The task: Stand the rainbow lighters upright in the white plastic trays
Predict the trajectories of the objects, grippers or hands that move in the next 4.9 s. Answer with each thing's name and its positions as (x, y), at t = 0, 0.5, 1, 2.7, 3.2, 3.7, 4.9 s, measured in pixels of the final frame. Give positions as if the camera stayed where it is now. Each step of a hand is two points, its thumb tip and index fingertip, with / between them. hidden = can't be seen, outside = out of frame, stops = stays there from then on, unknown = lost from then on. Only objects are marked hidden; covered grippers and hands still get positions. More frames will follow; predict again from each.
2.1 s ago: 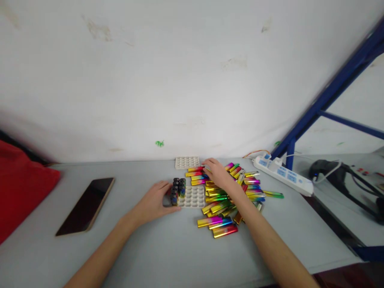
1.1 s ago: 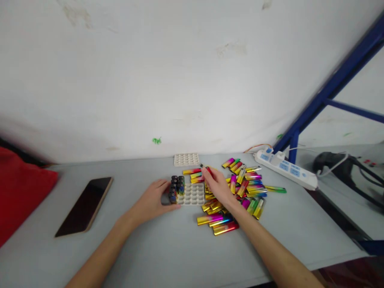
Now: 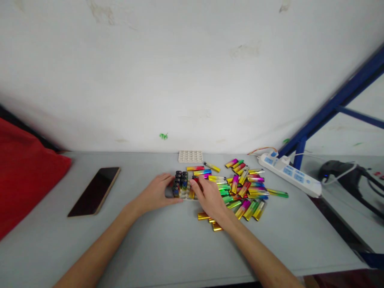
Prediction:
red and gold lighter: (194, 186) (182, 186) (183, 189) (183, 188) (183, 186) (183, 186) (180, 188)
magenta and gold lighter: (205, 216) (205, 216) (205, 216) (202, 183) (191, 190) (184, 192) (179, 193)
right hand: (190, 180)/(194, 189) (181, 190)/(186, 189) (192, 200)/(198, 199) (193, 179)/(198, 189) (184, 192)/(189, 196) (189, 188)/(193, 189) (207, 169)/(208, 174)

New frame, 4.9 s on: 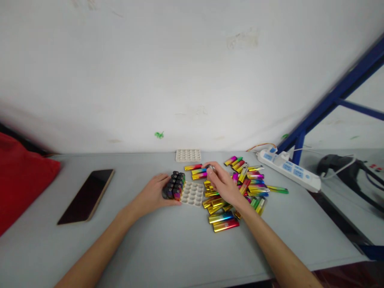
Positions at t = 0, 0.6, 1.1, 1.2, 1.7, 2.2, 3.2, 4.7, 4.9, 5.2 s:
yellow-gold lighter: (212, 170) (209, 175) (208, 175) (203, 176) (192, 180) (189, 180) (188, 179) hidden (187, 180) (187, 179)
blue and gold lighter: (200, 171) (200, 171) (200, 171) (200, 171) (200, 171) (200, 171) (205, 173) (209, 178) (208, 182) (209, 182)
right hand: (206, 169)/(207, 174) (201, 173)/(209, 184) (201, 174)/(204, 182) (200, 176)/(199, 180) (191, 182)/(194, 183) (206, 172)/(201, 168) (208, 172)/(204, 171) (199, 173)/(204, 184) (197, 175)/(204, 187) (199, 177)/(205, 187)

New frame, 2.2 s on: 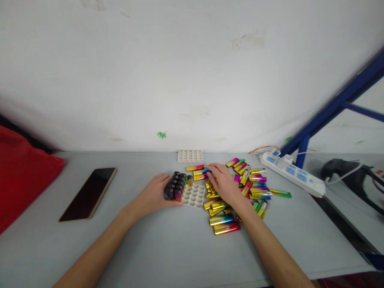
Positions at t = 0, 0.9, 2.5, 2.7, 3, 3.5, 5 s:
blue and gold lighter: (202, 172) (207, 174) (211, 180) (210, 183) (211, 183) (199, 185) (189, 184)
red and gold lighter: (195, 168) (195, 168) (195, 168) (195, 168) (195, 168) (195, 168) (209, 168)
right hand: (207, 173)/(202, 169) (209, 173)/(205, 172) (201, 173)/(204, 185) (198, 176)/(204, 188) (200, 177)/(206, 188) (194, 181)/(199, 190) (210, 161)/(208, 162)

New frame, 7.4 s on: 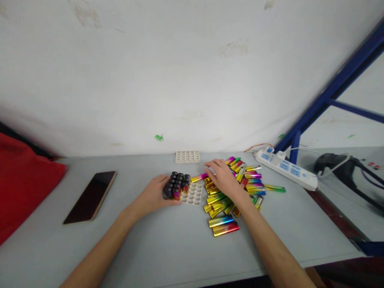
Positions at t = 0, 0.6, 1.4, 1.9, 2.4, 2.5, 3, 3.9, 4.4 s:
magenta and gold lighter: (200, 178) (201, 168) (211, 170) (208, 171) (204, 170) (199, 172) (186, 183) (184, 187) (183, 188)
silver and gold lighter: (213, 177) (213, 177) (213, 177) (213, 177) (213, 177) (213, 177) (213, 177) (212, 177) (203, 173)
right hand: (204, 172)/(203, 171) (202, 172)/(200, 169) (202, 166)/(208, 178) (201, 169)/(208, 179) (198, 169)/(201, 177) (195, 172)/(198, 180) (184, 189)/(191, 191) (214, 178)/(212, 178) (206, 166)/(203, 162)

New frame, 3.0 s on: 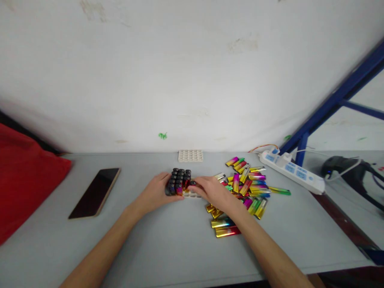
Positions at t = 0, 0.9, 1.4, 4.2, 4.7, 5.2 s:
silver and gold lighter: (218, 177) (215, 177) (207, 173) (186, 190) stops
right hand: (187, 188)/(193, 190) (217, 178)/(215, 178) (210, 166)/(206, 162) (227, 165)/(232, 157) (220, 176)/(221, 168) (242, 152)/(239, 163)

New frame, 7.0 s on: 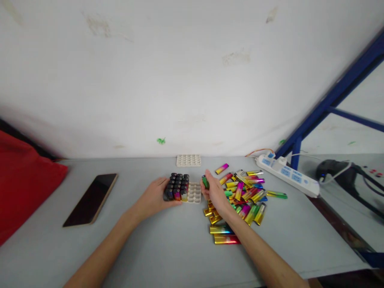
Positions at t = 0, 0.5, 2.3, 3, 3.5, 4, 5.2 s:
green and gold lighter: (205, 182) (198, 179) (193, 179) (193, 179) (193, 180) hidden (193, 177)
magenta and gold lighter: (222, 168) (222, 168) (215, 168) (208, 175) (209, 183) (209, 180) (192, 185)
right hand: (205, 170)/(203, 190) (200, 176)/(197, 175) (213, 171)/(211, 167) (203, 172)/(200, 175) (206, 171)/(209, 188) (208, 168)/(202, 182) (207, 185)/(207, 179)

